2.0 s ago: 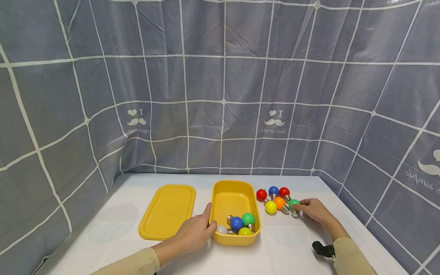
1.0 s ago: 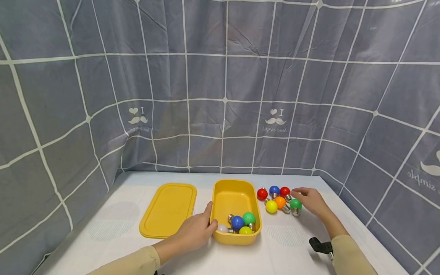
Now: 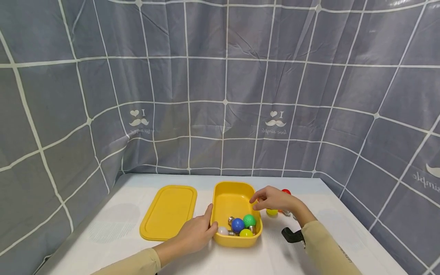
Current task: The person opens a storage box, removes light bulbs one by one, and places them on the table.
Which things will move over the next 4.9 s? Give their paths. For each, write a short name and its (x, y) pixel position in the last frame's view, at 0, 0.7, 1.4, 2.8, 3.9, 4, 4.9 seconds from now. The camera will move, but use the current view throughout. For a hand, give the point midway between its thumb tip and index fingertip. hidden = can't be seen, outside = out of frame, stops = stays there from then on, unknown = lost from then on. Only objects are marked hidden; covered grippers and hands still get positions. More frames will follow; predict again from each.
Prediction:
blue light bulb: (237, 225) (237, 225) (236, 225) (231, 218) (222, 218) stops
right hand: (250, 206) (236, 220) (240, 228) (235, 221) (225, 214) (223, 214) (217, 216)

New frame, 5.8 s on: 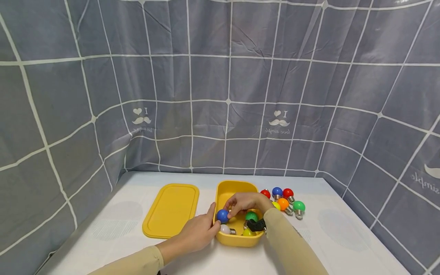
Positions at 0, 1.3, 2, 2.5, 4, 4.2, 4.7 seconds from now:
blue light bulb: (223, 216) (224, 216) (223, 221) (223, 220) (257, 195) (265, 197) (278, 208)
right hand: (223, 217) (226, 215) (221, 220) (221, 220) (256, 195) (265, 196) (276, 208)

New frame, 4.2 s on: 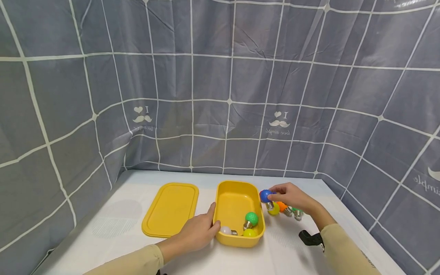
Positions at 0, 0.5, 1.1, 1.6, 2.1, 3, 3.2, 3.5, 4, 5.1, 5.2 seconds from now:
blue light bulb: (266, 197) (278, 208) (280, 217) stops
green light bulb: (251, 219) (251, 219) (251, 219) (251, 219) (251, 219) (251, 219) (250, 218) (250, 218) (244, 214) (233, 211) (231, 210)
right hand: (265, 197) (276, 209) (279, 217) (275, 211) (260, 208) (250, 217) (249, 219) (249, 218) (243, 214) (230, 208) (227, 206)

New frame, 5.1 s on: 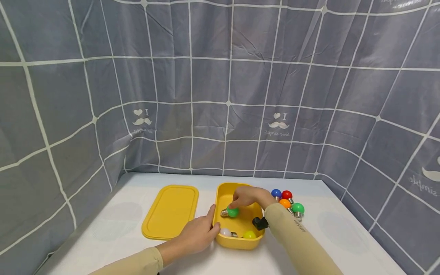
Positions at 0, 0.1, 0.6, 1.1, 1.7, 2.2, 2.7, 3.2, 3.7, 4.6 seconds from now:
green light bulb: (232, 212) (230, 212) (228, 209) (228, 209) (229, 207) (234, 200) (243, 198) (262, 197) (286, 207) (301, 220)
right hand: (230, 209) (227, 208) (225, 206) (227, 208) (225, 205) (231, 200) (241, 196) (260, 196) (285, 207) (300, 218)

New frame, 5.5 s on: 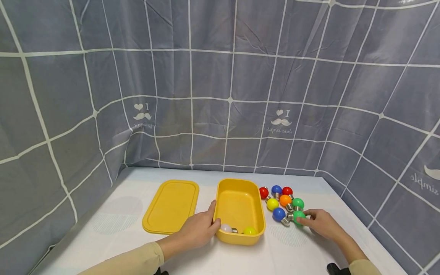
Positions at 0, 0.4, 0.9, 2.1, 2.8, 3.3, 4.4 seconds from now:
yellow light bulb: (250, 231) (250, 231) (250, 231) (250, 231) (245, 234) (234, 232) (234, 233)
right hand: (298, 218) (300, 211) (278, 201) (249, 229) (246, 234) (239, 232) (232, 210)

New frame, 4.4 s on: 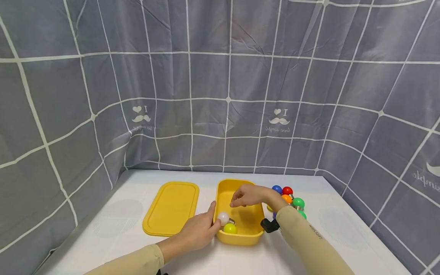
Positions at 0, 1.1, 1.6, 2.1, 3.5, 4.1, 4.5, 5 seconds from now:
white light bulb: (224, 218) (224, 219) (224, 219) (225, 221) (247, 195) (271, 195) (269, 203) (269, 211)
right hand: (229, 207) (219, 213) (221, 217) (221, 218) (247, 194) (270, 194) (268, 202) (265, 208)

